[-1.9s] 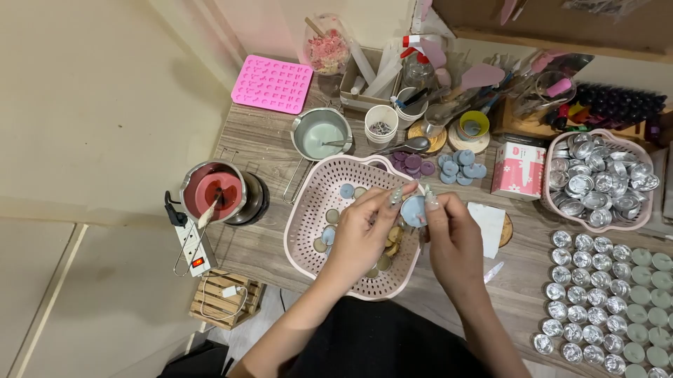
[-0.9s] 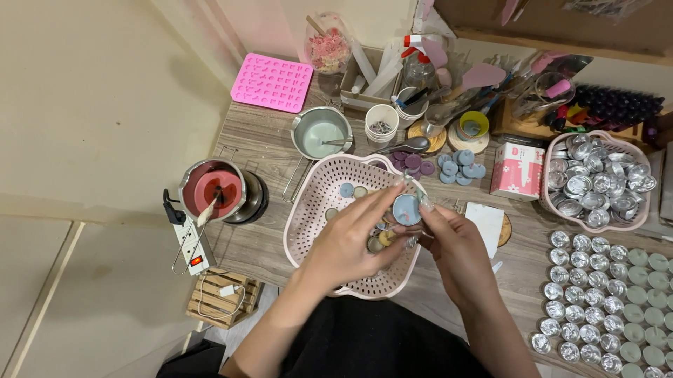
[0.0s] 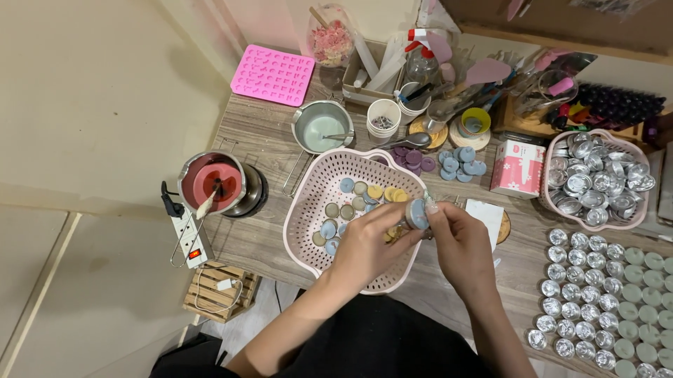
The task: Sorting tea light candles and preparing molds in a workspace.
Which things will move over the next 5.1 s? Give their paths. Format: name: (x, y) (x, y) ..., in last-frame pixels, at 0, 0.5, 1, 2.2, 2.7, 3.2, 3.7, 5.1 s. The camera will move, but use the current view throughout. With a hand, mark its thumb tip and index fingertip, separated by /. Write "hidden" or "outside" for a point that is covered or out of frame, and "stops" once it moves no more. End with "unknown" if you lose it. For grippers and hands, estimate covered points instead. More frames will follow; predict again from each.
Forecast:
blue wax tea light disc: (419, 214) (417, 217) (416, 225) (421, 215) (425, 216) (440, 220) (442, 221) hidden
aluminium tea light cup: (412, 214) (412, 217) (409, 225) (412, 215) (416, 216) (429, 220) (422, 219) (390, 200)
left hand: (421, 238)/(419, 199) (421, 235)/(408, 197) (422, 247)/(407, 202) (404, 258)/(414, 190) (412, 237)/(424, 196) (423, 240)/(434, 194) (422, 242)/(433, 199) (386, 191)/(400, 197)
right hand: (431, 208)/(418, 218) (427, 210)/(416, 215) (428, 217)/(417, 233) (425, 218)/(426, 222) (431, 218)/(426, 227) (444, 221)/(442, 232) (454, 224)/(439, 235) (455, 188)/(452, 195)

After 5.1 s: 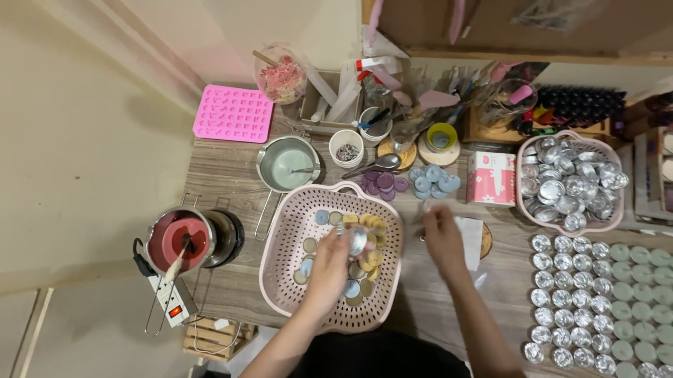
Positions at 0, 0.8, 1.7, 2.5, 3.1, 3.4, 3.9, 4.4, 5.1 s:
blue wax tea light disc: hidden hidden hidden hidden hidden hidden (350, 266) (343, 261) (333, 258)
aluminium tea light cup: hidden hidden hidden hidden hidden hidden (348, 267) (341, 262) (333, 259)
left hand: (348, 233)/(366, 235) (324, 272)/(311, 252) (329, 264)/(316, 247) (333, 273)/(337, 248) (330, 282)/(331, 266) (334, 290)/(324, 270) (338, 264)/(345, 253) (323, 260)/(343, 247) (314, 256)/(340, 248)
right hand: (425, 211)/(424, 217) (632, 208)/(618, 211) (377, 258)/(381, 245) (387, 264)/(393, 254) (394, 263)/(398, 253) (392, 263)/(396, 253) (344, 284)/(349, 252) (340, 274)/(342, 248) (368, 269)/(363, 237)

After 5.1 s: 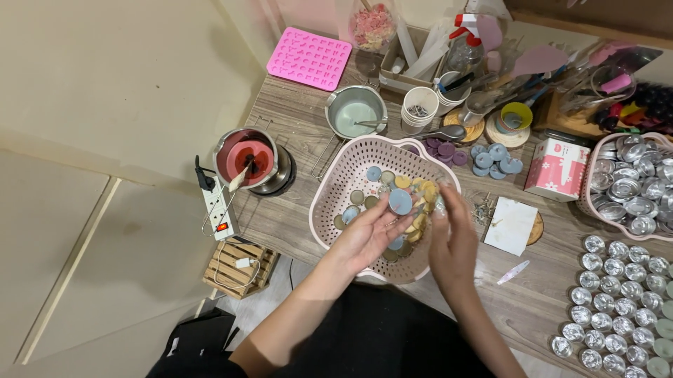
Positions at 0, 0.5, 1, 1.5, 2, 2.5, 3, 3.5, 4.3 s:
blue wax tea light disc: (400, 202) (397, 198) (403, 210) (401, 217) (403, 213) (401, 213) (401, 212) (406, 207) (406, 199)
aluminium tea light cup: (400, 203) (397, 199) (402, 211) (398, 216) (400, 211) (397, 211) (398, 210) (403, 204) (403, 201)
left hand: (383, 195)/(406, 194) (381, 198)/(399, 181) (390, 210)/(410, 191) (394, 223)/(410, 203) (399, 212)/(417, 196) (397, 207)/(413, 194) (395, 211)/(408, 193) (403, 210)/(414, 188) (390, 190)/(411, 197)
right hand: (438, 213)/(437, 184) (409, 227)/(425, 215) (404, 234)/(406, 231) (400, 241)/(399, 234) (399, 232)/(407, 227) (398, 228)/(409, 225) (401, 232)/(413, 224) (407, 227)/(416, 211) (412, 220)/(422, 211)

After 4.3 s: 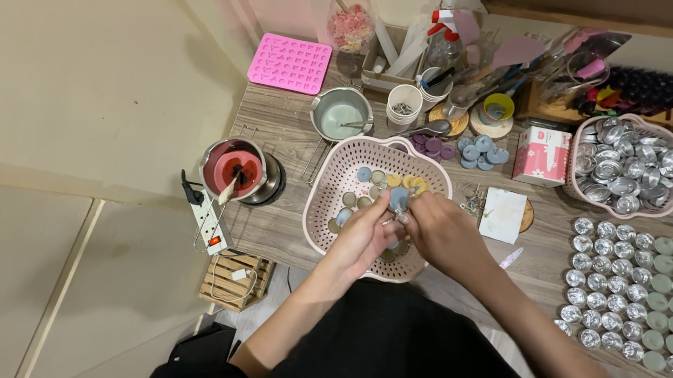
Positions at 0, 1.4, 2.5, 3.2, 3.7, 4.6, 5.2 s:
blue wax tea light disc: (399, 198) (415, 192) hidden hidden hidden hidden hidden
aluminium tea light cup: (396, 201) (410, 193) (374, 179) (527, 205) outside hidden hidden
left hand: (382, 191)/(404, 196) (402, 189)/(420, 189) (362, 176)/(375, 182) (487, 230)/(484, 178) (347, 222)/(344, 211) (324, 221)/(311, 195) (339, 205)/(338, 190)
right hand: (406, 219)/(416, 209) (422, 205)/(435, 207) (486, 135)/(491, 136) (545, 198)/(537, 200) outside (388, 191)/(396, 183) (374, 189)/(380, 188)

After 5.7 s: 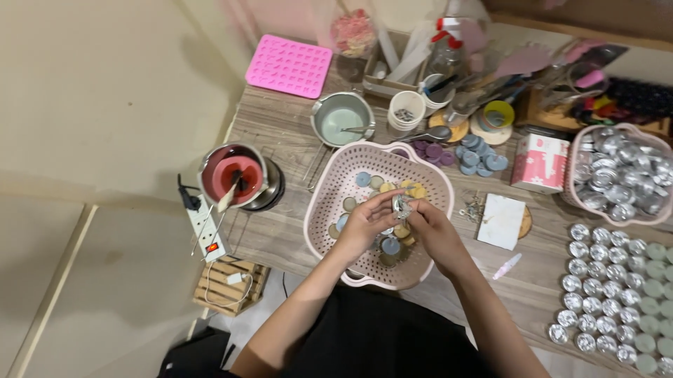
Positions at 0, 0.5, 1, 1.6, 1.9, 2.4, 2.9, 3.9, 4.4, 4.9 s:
blue wax tea light disc: (404, 207) (440, 199) (435, 190) (408, 193) (418, 207) (433, 209) (432, 208) (507, 166) hidden hidden
aluminium tea light cup: (399, 206) (434, 198) (432, 190) (408, 195) (418, 208) (430, 210) (426, 209) (415, 197) (399, 186) (445, 186)
left hand: (399, 217)/(401, 189) (433, 212)/(436, 184) (437, 217)/(443, 166) (388, 187)/(426, 190) (395, 196)/(433, 208) (415, 228)/(443, 192) (429, 217)/(441, 194) (405, 197)/(418, 171) (387, 182)/(396, 164) (438, 177)/(440, 172)
right hand: (410, 212)/(404, 217) (447, 202)/(430, 200) (443, 196)/(434, 203) (472, 186)/(468, 174) (446, 194)/(429, 194) (426, 224)/(454, 215) (439, 207)/(445, 208) (522, 163)/(507, 184) (492, 142)/(498, 146) (464, 187)/(461, 186)

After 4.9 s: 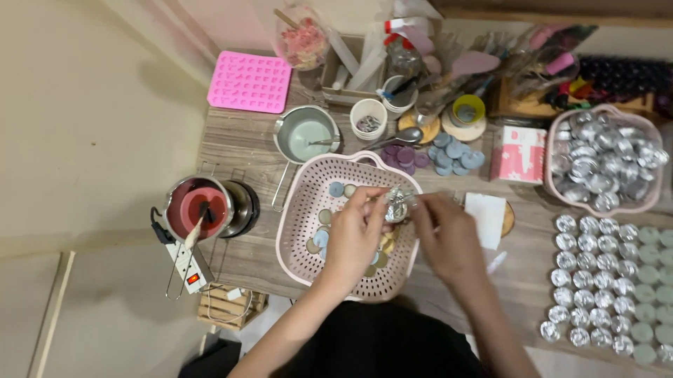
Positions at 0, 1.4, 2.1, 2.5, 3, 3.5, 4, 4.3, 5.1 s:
aluminium tea light cup: (395, 207) (530, 229) (641, 175) hidden hidden hidden hidden hidden hidden
left hand: (385, 201)/(389, 193) (539, 241)/(525, 201) (318, 238)/(321, 252) (322, 237)/(311, 219) (307, 249)/(304, 228) (335, 228)/(333, 203) (354, 209)/(357, 192) (353, 204)/(358, 188) (316, 214)/(334, 191)
right hand: (416, 206)/(415, 203) (547, 235)/(538, 229) (632, 177)/(641, 175) (382, 233)/(386, 213) (381, 207)/(384, 205) (370, 217)/(375, 222) (381, 211)/(387, 196) (374, 206)/(377, 190) (368, 217)/(373, 200)

